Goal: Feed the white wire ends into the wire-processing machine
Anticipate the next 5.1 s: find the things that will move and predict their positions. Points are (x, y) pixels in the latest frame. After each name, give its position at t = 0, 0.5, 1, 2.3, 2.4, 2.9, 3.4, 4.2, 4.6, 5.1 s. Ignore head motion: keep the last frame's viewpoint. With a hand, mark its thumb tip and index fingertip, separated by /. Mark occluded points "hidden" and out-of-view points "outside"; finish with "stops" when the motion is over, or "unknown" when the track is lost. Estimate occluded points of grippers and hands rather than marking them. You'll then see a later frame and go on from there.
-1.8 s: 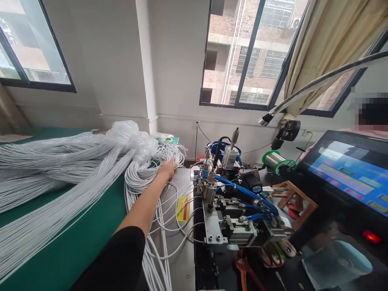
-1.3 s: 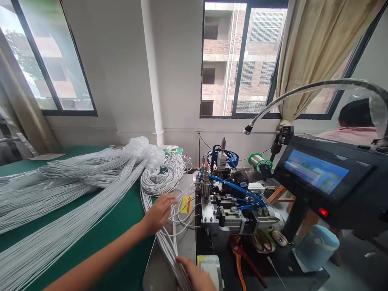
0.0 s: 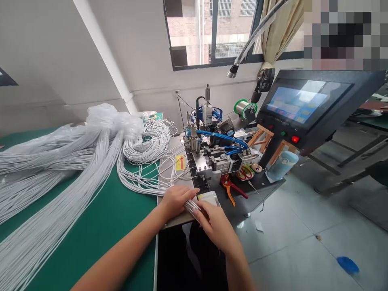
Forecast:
single white wire: hidden (202, 195) (199, 186) (204, 186) (205, 186) (204, 186) (204, 186) hidden hidden hidden
right hand: (196, 210)/(192, 211) (209, 196)/(208, 201) (205, 182)/(206, 184) (209, 184)/(212, 188) (210, 183)/(213, 187) (210, 183)/(215, 188) (213, 184)/(216, 190) (223, 201)/(221, 207) (225, 205)/(222, 209) (214, 191)/(215, 198)

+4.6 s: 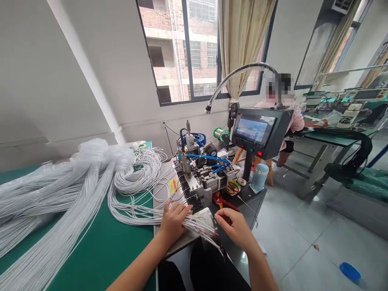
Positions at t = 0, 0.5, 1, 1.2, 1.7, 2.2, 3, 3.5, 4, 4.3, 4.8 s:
right hand: (217, 217)/(216, 222) (207, 206)/(208, 213) (204, 198)/(206, 204) (202, 198)/(205, 204) (203, 200)/(206, 205) (204, 200)/(207, 208) (202, 211)/(202, 217) (208, 200)/(209, 203) (205, 198)/(206, 203) (204, 200)/(207, 206) (202, 201)/(206, 207)

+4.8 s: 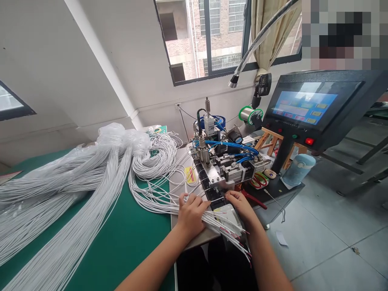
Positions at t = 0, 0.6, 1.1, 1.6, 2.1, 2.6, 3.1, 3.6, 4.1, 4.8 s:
single white wire: hidden hidden (217, 215) (217, 203) (219, 198) (219, 199) (216, 199) hidden hidden hidden
single white wire: hidden hidden hidden hidden hidden hidden hidden (229, 224) (233, 218) (224, 205)
left hand: (202, 211)/(210, 203) (206, 205)/(211, 198) (206, 207)/(211, 203) (204, 210)/(212, 206) (204, 210)/(213, 201) (206, 210)/(213, 202) (204, 208)/(210, 204) (205, 205)/(211, 198) (211, 215)/(218, 211) (212, 217)/(218, 212)
right hand: (224, 195)/(228, 201) (229, 207)/(229, 213) (224, 211)/(226, 218) (223, 194)/(224, 200) (225, 193)/(229, 201) (225, 195)/(229, 201) (233, 197)/(235, 206) (244, 227)/(245, 234) (247, 220)/(250, 228) (232, 192)/(231, 200)

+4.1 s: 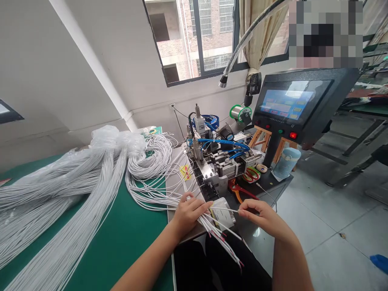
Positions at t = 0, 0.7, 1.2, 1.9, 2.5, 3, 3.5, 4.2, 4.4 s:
single white wire: (226, 209) (218, 199) (212, 193) (212, 194) hidden hidden hidden hidden hidden
single white wire: hidden hidden hidden hidden hidden (224, 214) (223, 206) (213, 193) (212, 193)
left hand: (205, 208)/(212, 204) (206, 210)/(212, 205) (199, 204)/(206, 197) (200, 204)/(206, 199) (198, 201)/(205, 194) (204, 208)/(213, 204) (209, 213)/(212, 211) (200, 205)/(207, 197) (198, 205)/(205, 198)
right hand: (239, 210)/(241, 218) (224, 186)/(224, 193) (219, 189)/(222, 195) (218, 190)/(222, 196) (234, 207)/(236, 214) (236, 218)/(238, 224) (233, 198)/(237, 204) (221, 189)/(221, 194) (219, 190)/(223, 195)

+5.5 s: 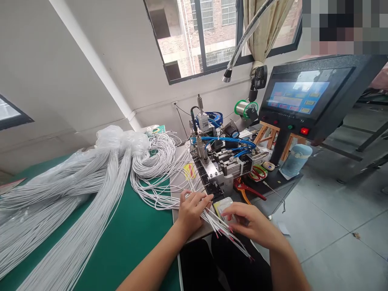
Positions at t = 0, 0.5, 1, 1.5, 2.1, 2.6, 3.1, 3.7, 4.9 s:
single white wire: (218, 218) (218, 198) (221, 193) (218, 191) (217, 193) hidden hidden hidden hidden
single white wire: hidden hidden hidden hidden hidden hidden (219, 207) (219, 197) (217, 192)
left hand: (208, 202)/(213, 197) (206, 203)/(213, 202) (205, 204)/(214, 197) (205, 203)/(212, 196) (205, 203)/(211, 198) (209, 201)/(213, 197) (207, 203)/(213, 196) (207, 201)/(209, 205) (202, 202)/(211, 197)
right hand: (228, 226)/(223, 221) (229, 192)/(225, 193) (227, 190)/(226, 191) (225, 187)/(227, 193) (224, 189)/(228, 195) (232, 192)/(234, 200) (223, 211)/(217, 208) (228, 191)/(226, 192) (223, 188)/(228, 195)

